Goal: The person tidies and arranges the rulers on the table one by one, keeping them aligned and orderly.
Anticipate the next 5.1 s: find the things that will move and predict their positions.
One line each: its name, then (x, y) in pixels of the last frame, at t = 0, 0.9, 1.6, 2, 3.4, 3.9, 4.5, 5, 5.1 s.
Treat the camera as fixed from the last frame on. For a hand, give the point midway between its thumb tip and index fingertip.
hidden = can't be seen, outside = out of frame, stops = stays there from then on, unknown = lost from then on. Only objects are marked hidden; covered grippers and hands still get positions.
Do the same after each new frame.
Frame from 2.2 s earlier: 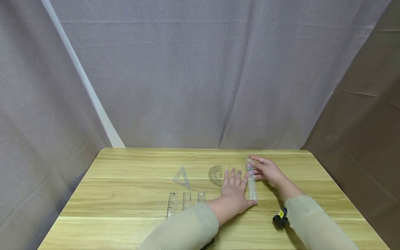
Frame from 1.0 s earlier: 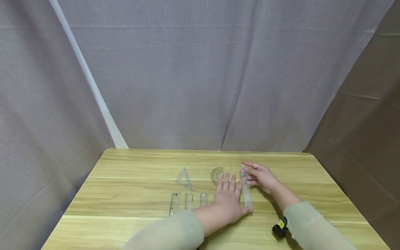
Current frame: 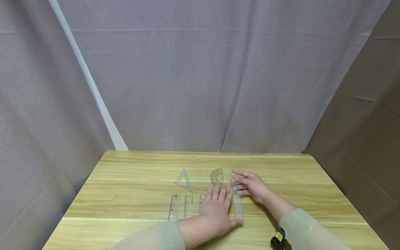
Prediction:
clear straight ruler: (236, 197) (232, 204) (228, 210) (225, 215) (219, 220) stops
left hand: (245, 203) (240, 210) (237, 217) (234, 221) unknown
right hand: (241, 174) (235, 180) (230, 185) (227, 189) (223, 195) (224, 196) (224, 198) stops

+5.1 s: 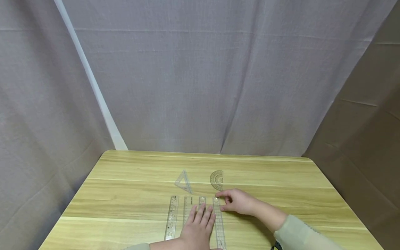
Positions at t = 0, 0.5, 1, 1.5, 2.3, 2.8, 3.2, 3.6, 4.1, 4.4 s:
left hand: (226, 230) (226, 230) (226, 230) (227, 228) (204, 200) (194, 191) (191, 189) (190, 187) (188, 183) (186, 183)
right hand: (223, 201) (224, 201) (224, 201) (224, 200) (226, 190) unknown

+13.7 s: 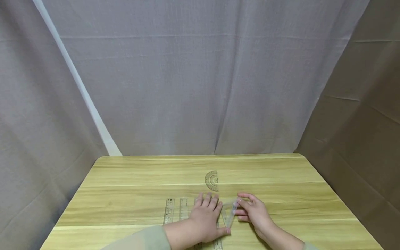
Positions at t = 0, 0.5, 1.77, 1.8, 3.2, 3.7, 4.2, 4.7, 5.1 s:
clear triangle set square: (228, 211) (230, 212) (231, 211) (231, 211) (236, 214) stops
right hand: (244, 196) (245, 198) (250, 202) (251, 203) (255, 213) (257, 218) stops

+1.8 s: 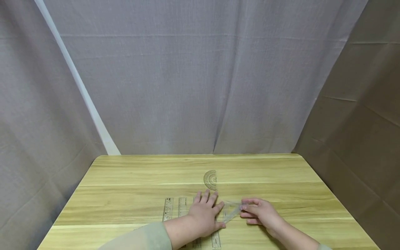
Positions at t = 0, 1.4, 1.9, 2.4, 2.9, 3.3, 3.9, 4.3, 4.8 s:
right hand: (249, 202) (254, 212) (255, 217) (255, 217) (256, 218) (257, 218) (257, 218) (256, 217) (252, 208)

